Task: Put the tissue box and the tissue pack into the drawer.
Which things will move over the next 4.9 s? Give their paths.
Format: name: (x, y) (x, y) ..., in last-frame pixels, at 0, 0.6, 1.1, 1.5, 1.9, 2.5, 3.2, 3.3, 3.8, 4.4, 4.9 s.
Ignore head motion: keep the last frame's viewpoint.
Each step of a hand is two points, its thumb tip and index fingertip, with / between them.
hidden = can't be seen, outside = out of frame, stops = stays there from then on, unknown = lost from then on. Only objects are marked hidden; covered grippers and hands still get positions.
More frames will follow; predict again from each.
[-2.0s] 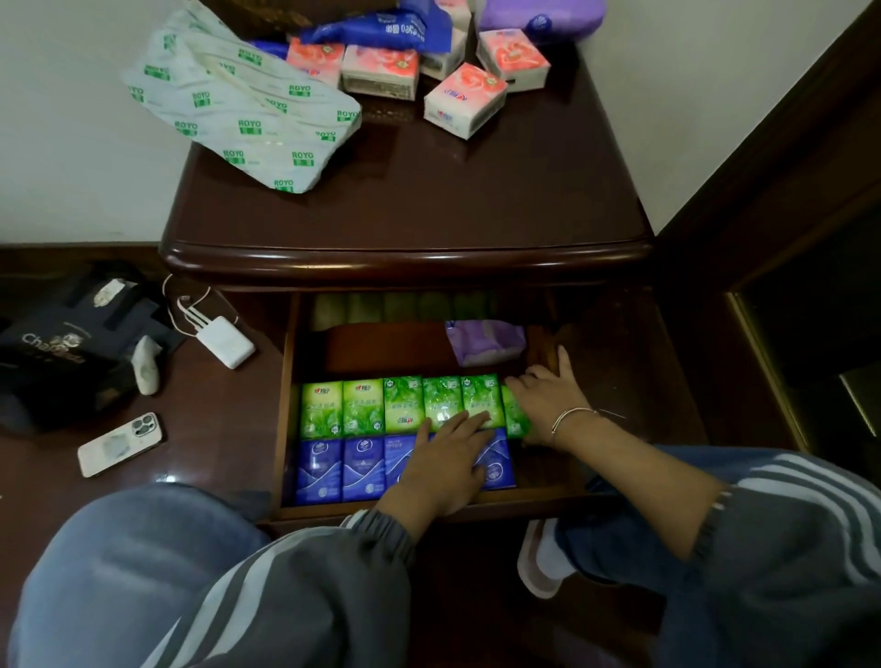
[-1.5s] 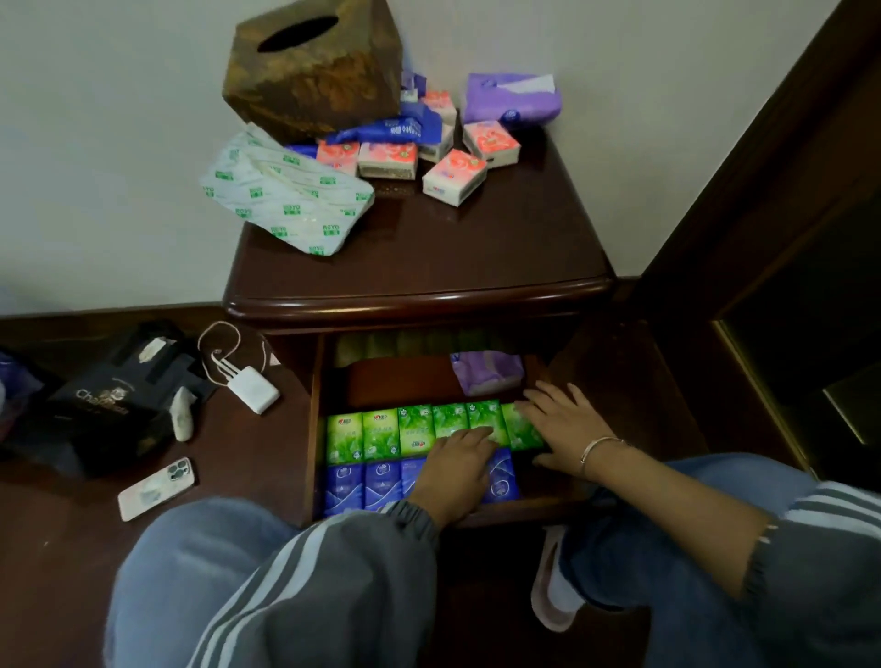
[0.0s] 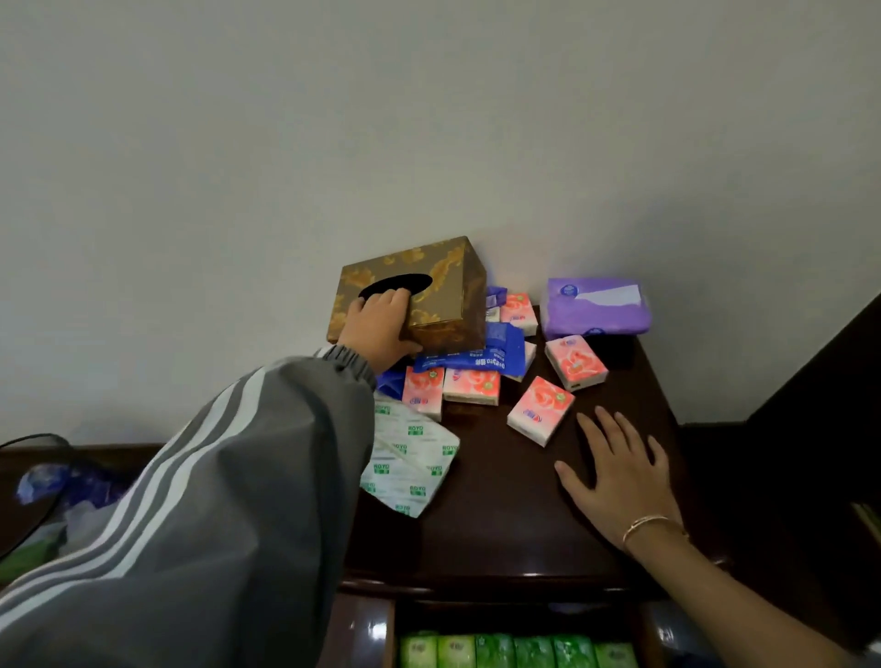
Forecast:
gold floral tissue box: (410, 296) (279, 287) (256, 315) (254, 312) (259, 319) (207, 397) (220, 439) (259, 456) (441, 520) (459, 510) (459, 510)
white tissue pack with green logos: (406, 457) (406, 457) (406, 457) (406, 457) (406, 457) (379, 432) (577, 437) (601, 450) (658, 463) (650, 399) (661, 381)
blue pocket tissue pack: (496, 300) (496, 300) (469, 301) (503, 256) (602, 359) (451, 462) (664, 501) (687, 523) (721, 545) (710, 486) (718, 480)
blue pocket tissue pack: (391, 383) (391, 383) (391, 383) (391, 383) (391, 383) (391, 383) (391, 383) (391, 383) (391, 383) (391, 383) (378, 397)
left hand: (420, 344)/(409, 292) (299, 340)/(279, 277) (280, 363)/(255, 311) (280, 364)/(249, 313) (289, 378)/(258, 322) (237, 459)/(193, 399) (259, 494)/(217, 423) (297, 519)/(263, 435) (473, 583)/(470, 494) (365, 392)/(358, 362) (398, 416)/(366, 371)
right hand: (561, 461)/(583, 413) (579, 446)/(583, 436) (459, 311)/(469, 282) (500, 256)/(511, 243) (600, 338)/(601, 336) (418, 476)/(439, 418) (608, 502)/(631, 473) (630, 521)/(648, 497) (665, 523)/(687, 512) (655, 456)/(670, 453) (665, 439)/(678, 437)

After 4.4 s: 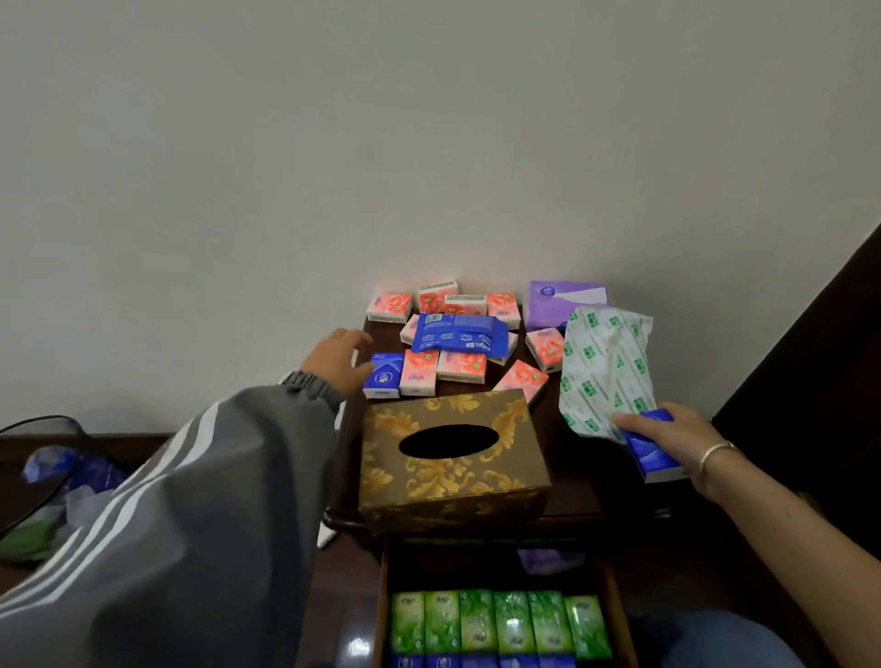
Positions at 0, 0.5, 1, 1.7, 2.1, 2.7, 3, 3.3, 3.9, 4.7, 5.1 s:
white tissue pack with green logos: (607, 372) (615, 356) (668, 407) outside (548, 593) (548, 573) stops
blue pocket tissue pack: (655, 445) (657, 435) (725, 530) outside (594, 645) (594, 661) (586, 639) (605, 652) outside stops
blue pocket tissue pack: (384, 375) (381, 375) (320, 403) outside outside outside outside outside outside stops
left hand: (373, 365)/(367, 341) (398, 391)/(371, 354) (326, 387)/(301, 386) outside outside outside/(430, 661) (435, 667)/(426, 658) (438, 664)/(428, 660) (438, 667)/(427, 660) (444, 665)/(433, 658) (444, 664)/(434, 657)
right hand: (610, 418)/(625, 419) (618, 403)/(630, 404) (675, 472)/(681, 465) outside (552, 617)/(583, 598) (557, 641)/(582, 626) (551, 615)/(567, 588) (583, 602)/(599, 610) outside/(597, 650) outside outside

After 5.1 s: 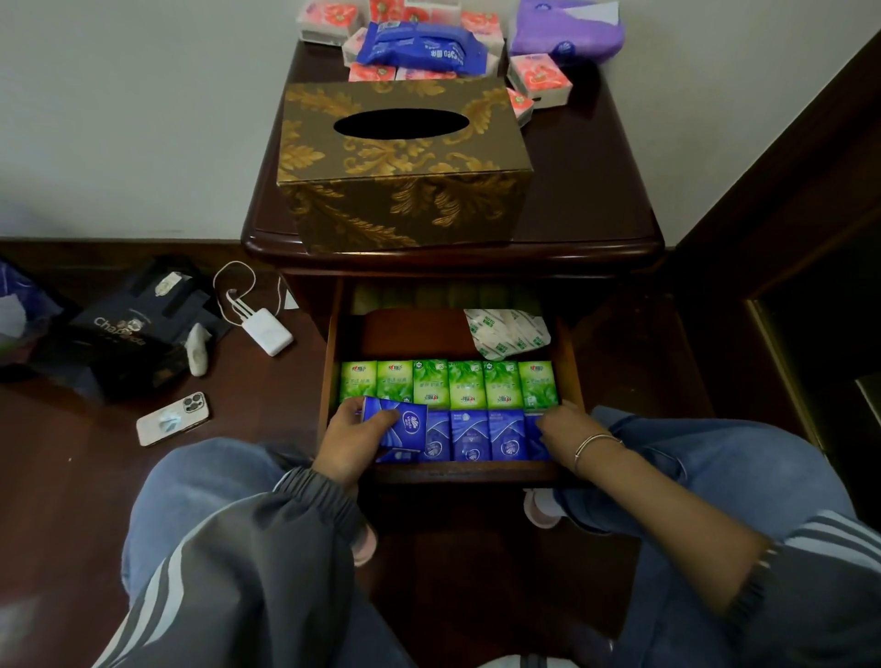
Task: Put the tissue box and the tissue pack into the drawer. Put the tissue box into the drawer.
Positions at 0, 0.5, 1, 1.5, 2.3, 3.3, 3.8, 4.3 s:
gold floral tissue box: (405, 157) (405, 157) (405, 157) (405, 157) (405, 157) (455, 329) (429, 415) (417, 371)
blue pocket tissue pack: (394, 424) (452, 428) (548, 415) (542, 433) stops
left hand: (395, 407)/(385, 406) (448, 416)/(442, 408) (470, 459)/(471, 447) (472, 459)/(471, 457) (409, 341)/(410, 314) (402, 409)/(400, 313) (402, 459)/(321, 393) (394, 382)/(340, 351)
right hand: (551, 429)/(545, 432) (494, 412)/(485, 411) (556, 409)/(572, 401) (561, 423)/(563, 411) (576, 345)/(566, 335) (577, 342)/(560, 286) (505, 397)/(501, 390) (482, 333)/(479, 343)

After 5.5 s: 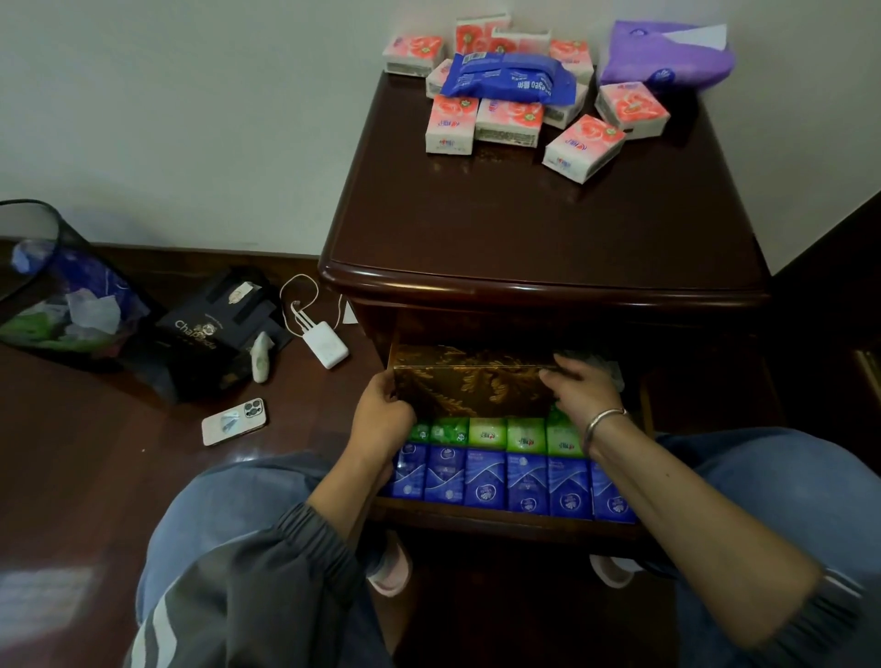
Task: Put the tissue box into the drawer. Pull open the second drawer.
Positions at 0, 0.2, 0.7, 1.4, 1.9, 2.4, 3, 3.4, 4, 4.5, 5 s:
gold floral tissue box: (471, 383) (472, 380) (474, 370) (473, 369) (471, 366) (470, 367) (472, 368) (469, 365) (475, 368) (475, 368) hidden
wooden nightstand drawer: (530, 321) (530, 321) (530, 321) (530, 321) (530, 321) (530, 321) (530, 321) (530, 321) (530, 321) (528, 335) (536, 353)
left hand: (410, 411)/(403, 374) (408, 421)/(407, 370) (409, 404)/(404, 352) (407, 403)/(406, 349) (414, 411)/(395, 361) (419, 406)/(394, 355) (413, 405)/(402, 352) (430, 408)/(430, 373) (389, 353)/(348, 318) (389, 357)/(360, 304) (399, 391)/(370, 327)
right hand: (540, 372)/(551, 353) (539, 375)/(551, 351) (533, 383)/(548, 353) (531, 393)/(545, 352) (532, 416)/(538, 367) (527, 400)/(539, 359) (524, 413)/(536, 366) (521, 410)/(535, 367) (665, 395)/(707, 373) (690, 391)/(709, 333) (660, 429)/(701, 357)

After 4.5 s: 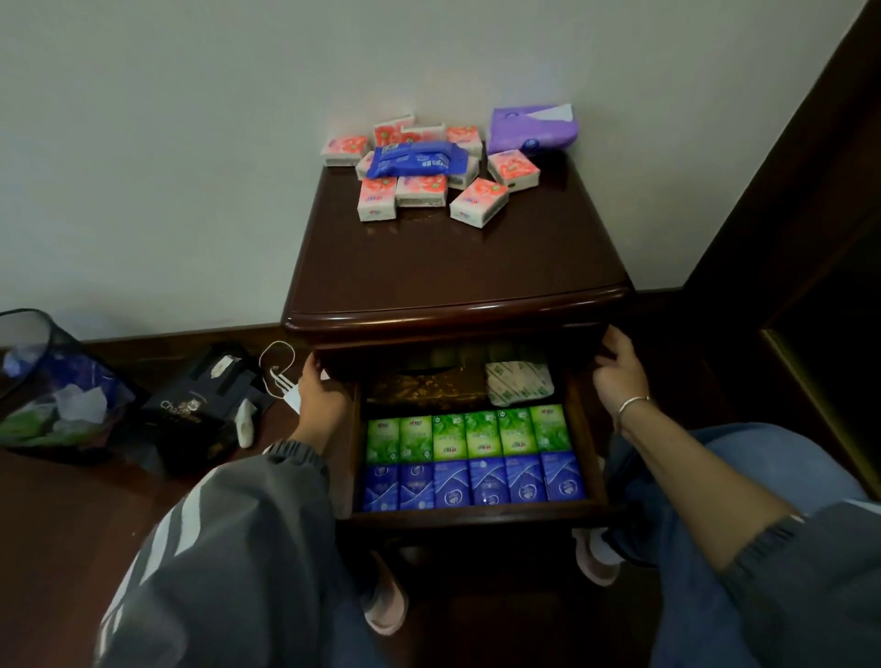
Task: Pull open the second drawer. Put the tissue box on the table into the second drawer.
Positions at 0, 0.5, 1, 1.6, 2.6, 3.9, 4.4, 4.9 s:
wooden nightstand drawer: (461, 350) (463, 354) (466, 379) (469, 413) (487, 414) stops
pink pocket tissue pack: (377, 198) (377, 198) (377, 198) (377, 198) (377, 198) (333, 208) (357, 211) (359, 218)
pink pocket tissue pack: (421, 190) (421, 190) (421, 190) (421, 190) (421, 190) (417, 194) (414, 261) (414, 261)
left hand: (351, 388)/(322, 347) (356, 407)/(326, 359) (366, 429)/(356, 414) (353, 461)/(339, 487) (403, 191)/(350, 180) (353, 209)/(314, 193) (356, 204)/(339, 188) (355, 201)/(352, 193)
right hand: (598, 375)/(605, 327) (567, 403)/(584, 340) (562, 419)/(554, 410) (569, 447)/(578, 485) (528, 238)/(562, 210) (400, 204)/(404, 174) (472, 185)/(471, 162) (501, 151)/(517, 133)

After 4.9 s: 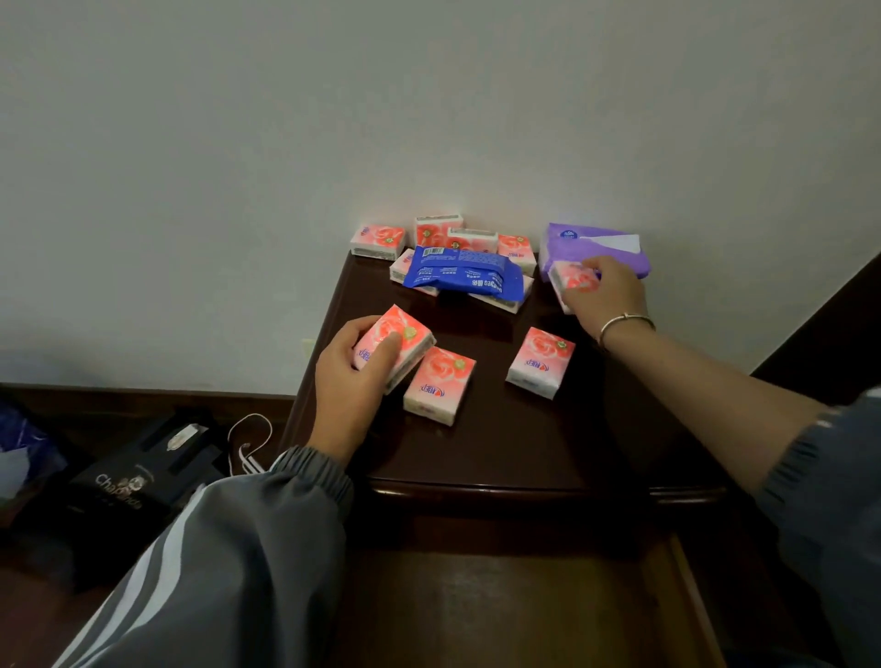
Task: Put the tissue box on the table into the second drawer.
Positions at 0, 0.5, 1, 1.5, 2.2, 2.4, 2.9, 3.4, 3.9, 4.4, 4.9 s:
pink pocket tissue pack: (394, 346) (429, 358) (464, 376) (415, 571) outside outside outside outside outside stops
pink pocket tissue pack: (440, 384) (440, 384) (451, 402) (412, 604) outside outside outside outside hidden hidden hidden
pink pocket tissue pack: (575, 282) (533, 348) (528, 364) (589, 534) outside outside outside outside outside outside outside
pink pocket tissue pack: (541, 361) (541, 361) (558, 345) (631, 539) outside outside outside outside hidden hidden hidden
left hand: (395, 331)/(391, 317) (419, 354)/(421, 347) (477, 383)/(436, 375) (431, 599)/(393, 523) (406, 661)/(375, 558) (337, 633)/(306, 569) (335, 641)/(340, 555) outside/(368, 590) (310, 647)/(311, 589) (303, 643)/(309, 589) (272, 527)/(285, 500)
right hand: (568, 284)/(585, 264) (534, 348)/(528, 329) (521, 381)/(532, 365) (584, 573)/(580, 527) outside outside outside/(438, 667) (423, 666)/(450, 644) (395, 613)/(392, 623) (355, 625)/(340, 657) (603, 476)/(573, 471)

